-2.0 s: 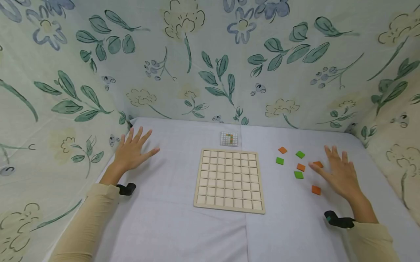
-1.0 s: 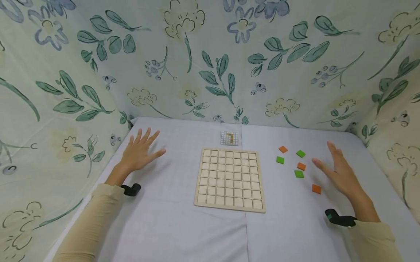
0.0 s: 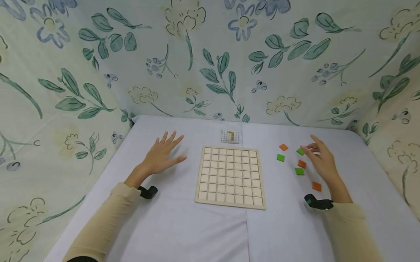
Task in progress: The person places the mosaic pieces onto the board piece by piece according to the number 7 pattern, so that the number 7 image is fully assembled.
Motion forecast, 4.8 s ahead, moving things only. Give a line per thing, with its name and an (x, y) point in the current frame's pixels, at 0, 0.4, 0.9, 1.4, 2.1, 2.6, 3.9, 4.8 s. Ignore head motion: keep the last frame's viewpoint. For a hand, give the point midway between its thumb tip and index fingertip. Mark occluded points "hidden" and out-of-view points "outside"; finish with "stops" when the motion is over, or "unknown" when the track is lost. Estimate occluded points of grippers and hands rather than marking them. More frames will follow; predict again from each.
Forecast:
orange square tile: (283, 147) (283, 147) (283, 147) (283, 147) (283, 147) (283, 147) (275, 143) (248, 147)
right hand: (312, 141) (304, 140) (298, 141) (293, 145) (290, 148) (290, 149) (282, 144) (253, 148)

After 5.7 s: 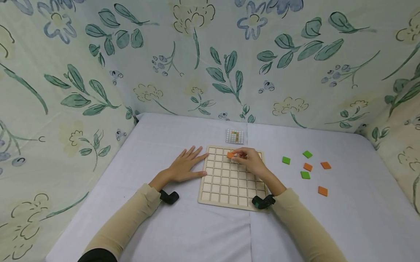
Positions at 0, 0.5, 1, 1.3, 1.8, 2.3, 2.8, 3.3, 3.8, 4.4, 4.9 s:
right hand: (235, 156) (231, 158) (231, 159) (231, 158) (240, 150) (262, 144) (285, 146) (294, 154) (294, 158) (293, 162) (293, 162)

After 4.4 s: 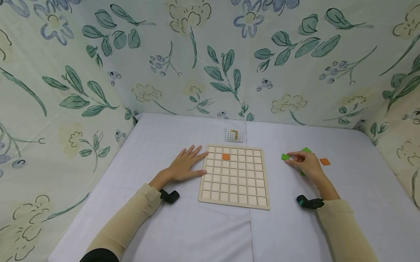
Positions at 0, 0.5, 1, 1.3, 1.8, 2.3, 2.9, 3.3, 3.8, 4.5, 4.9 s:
green square tile: (285, 157) (285, 158) (286, 156) (288, 155) (280, 153) (265, 154) (251, 153) (242, 154) (236, 156) stops
right hand: (292, 159) (292, 159) (293, 158) (294, 157) (287, 155) (272, 156) (257, 155) (248, 156) (241, 157) stops

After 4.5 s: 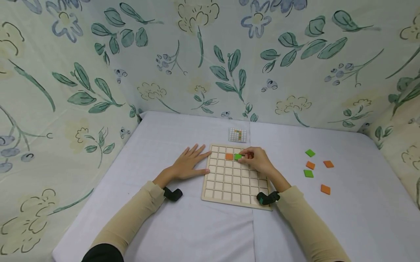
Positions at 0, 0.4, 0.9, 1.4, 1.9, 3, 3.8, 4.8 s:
right hand: (242, 158) (242, 158) (242, 157) (244, 157) (257, 153) (310, 163) (329, 178) (332, 189)

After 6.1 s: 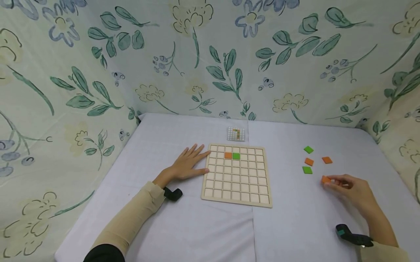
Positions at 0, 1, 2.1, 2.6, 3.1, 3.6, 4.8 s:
orange square tile: (325, 180) (298, 161) (260, 153) (250, 153) (245, 154) stops
right hand: (331, 182) (303, 163) (264, 155) (253, 154) (249, 155) (247, 156) (251, 154)

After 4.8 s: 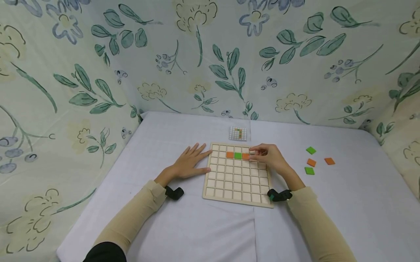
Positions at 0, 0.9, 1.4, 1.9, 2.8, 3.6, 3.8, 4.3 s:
right hand: (253, 154) (292, 154) (315, 161) (319, 167) (317, 172) stops

